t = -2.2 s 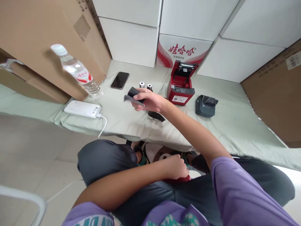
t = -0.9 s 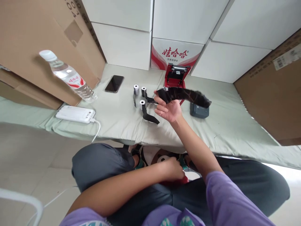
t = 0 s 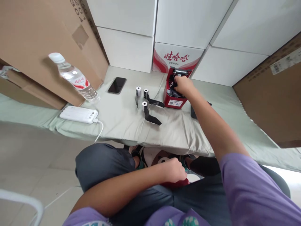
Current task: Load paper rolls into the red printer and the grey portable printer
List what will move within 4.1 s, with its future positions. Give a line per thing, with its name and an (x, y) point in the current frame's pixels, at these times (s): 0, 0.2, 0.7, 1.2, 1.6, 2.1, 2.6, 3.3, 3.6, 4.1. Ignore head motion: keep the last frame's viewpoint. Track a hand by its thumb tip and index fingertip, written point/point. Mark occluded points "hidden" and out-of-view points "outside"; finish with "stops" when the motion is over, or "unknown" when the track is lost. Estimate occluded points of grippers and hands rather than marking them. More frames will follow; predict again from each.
grey portable printer: (194, 112) (194, 112) (194, 112) (194, 112) (194, 112) (194, 112) (213, 108) (206, 108) stops
paper roll with black tail: (174, 82) (173, 85) (175, 91) hidden hidden hidden hidden hidden hidden hidden
left hand: (180, 178)/(179, 178) (178, 179)/(178, 179) (177, 178)/(177, 178) (178, 171)/(177, 171) (180, 172)/(178, 172) (185, 172)/(184, 172) (184, 140)/(182, 141) (186, 120)/(191, 111) (189, 116)/(194, 104) (187, 115)/(192, 104)
right hand: (175, 89)/(174, 83) (171, 88)/(172, 87) (172, 65)/(173, 64) (172, 84)/(174, 91) (176, 88)/(174, 91) (175, 95)/(173, 92) (199, 101)/(199, 93) (194, 110)/(212, 101) (194, 109)/(215, 101) (196, 107)/(214, 102)

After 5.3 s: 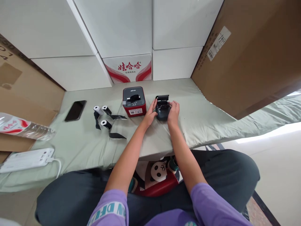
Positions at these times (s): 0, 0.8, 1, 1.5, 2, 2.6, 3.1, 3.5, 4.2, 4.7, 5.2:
paper roll with black tail: (107, 110) (107, 110) (107, 110) (107, 110) (107, 110) (106, 111) (106, 112) (105, 113) (108, 107) (174, 96) (160, 107)
nearly empty black paper roll: (163, 107) (163, 107) (161, 104) (161, 94) (107, 97) (90, 106) (114, 112) hidden hidden (113, 104) (113, 104)
right hand: (173, 102)/(172, 101) (169, 100)/(165, 100) (167, 106)/(162, 104) (164, 100)/(163, 95) (112, 101)/(106, 95) (97, 105)/(90, 103) (112, 101)/(108, 101) (99, 113)/(99, 110) (97, 111)/(98, 104) (180, 92)/(170, 97) (161, 109)/(160, 104)

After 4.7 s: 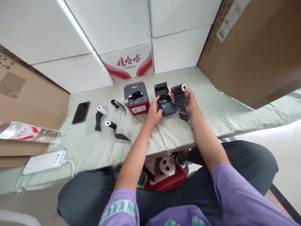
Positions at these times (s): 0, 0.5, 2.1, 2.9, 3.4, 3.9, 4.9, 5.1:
paper roll with black tail: (179, 89) (164, 103) (172, 82) (167, 90) (166, 96) (166, 97) (165, 100) (165, 100)
left hand: (160, 110)/(160, 96) (165, 108)/(159, 98) (173, 84)/(171, 83) (171, 94)/(166, 94) (165, 100)/(164, 95) (165, 99)/(164, 97) (162, 83)/(163, 81) (161, 88)/(162, 90)
right hand: (185, 85)/(174, 91) (165, 105)/(163, 100) (180, 87)/(180, 92) (179, 85)/(180, 92) (178, 86)/(179, 92) (178, 86)/(179, 93) stops

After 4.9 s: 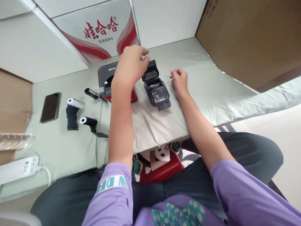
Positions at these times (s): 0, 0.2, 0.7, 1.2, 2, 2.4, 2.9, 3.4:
left hand: (147, 60)/(150, 57) (148, 69)/(150, 71) (147, 70)/(151, 64) (153, 89)/(155, 79) (149, 90)/(152, 83) (134, 78)/(141, 69) (99, 100)/(106, 88) (99, 99)/(106, 87)
right hand: (170, 67)/(173, 74) (169, 67)/(173, 75) (167, 68)/(170, 74) (157, 79)/(156, 74) (156, 82)/(156, 70) (161, 85)/(157, 70) (161, 85)/(157, 72) (159, 84)/(156, 73)

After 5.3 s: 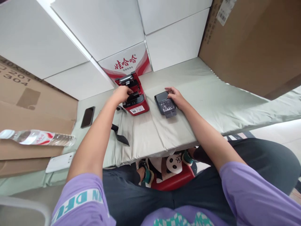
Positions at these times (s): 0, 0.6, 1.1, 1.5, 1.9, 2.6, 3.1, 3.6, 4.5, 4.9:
paper roll with black tail: (132, 96) (130, 92) (91, 113) (95, 119) (103, 122) hidden hidden hidden hidden hidden
left hand: (132, 98)/(134, 95) (128, 96)/(128, 93) (92, 111)/(91, 112) (97, 120)/(93, 118) (107, 124)/(105, 122) (112, 121)/(114, 115) (110, 129)/(113, 126) (111, 123)/(114, 125) (121, 124)/(120, 127) (115, 117)/(115, 122)

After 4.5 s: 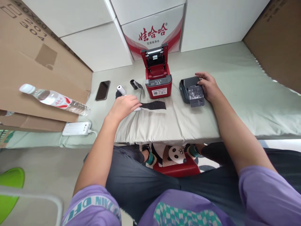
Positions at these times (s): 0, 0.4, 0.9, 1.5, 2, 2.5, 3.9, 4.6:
paper roll with black tail: (137, 108) (140, 101) (154, 98) (133, 22) (146, 62) (153, 72) (155, 78) (156, 79)
left hand: (140, 104)/(138, 108) (138, 94)/(136, 100) (147, 92)/(146, 96) (142, 95)/(144, 98) (144, 92)/(144, 97) (156, 98)/(153, 97) (162, 112)/(163, 111) (152, 99)/(155, 95)
right hand: (196, 80)/(195, 75) (203, 79)/(204, 72) (153, 96)/(153, 100) (137, 26)/(143, 39) (144, 67)/(146, 64) (157, 75)/(151, 72) (159, 75)/(156, 75) (156, 49)/(157, 48)

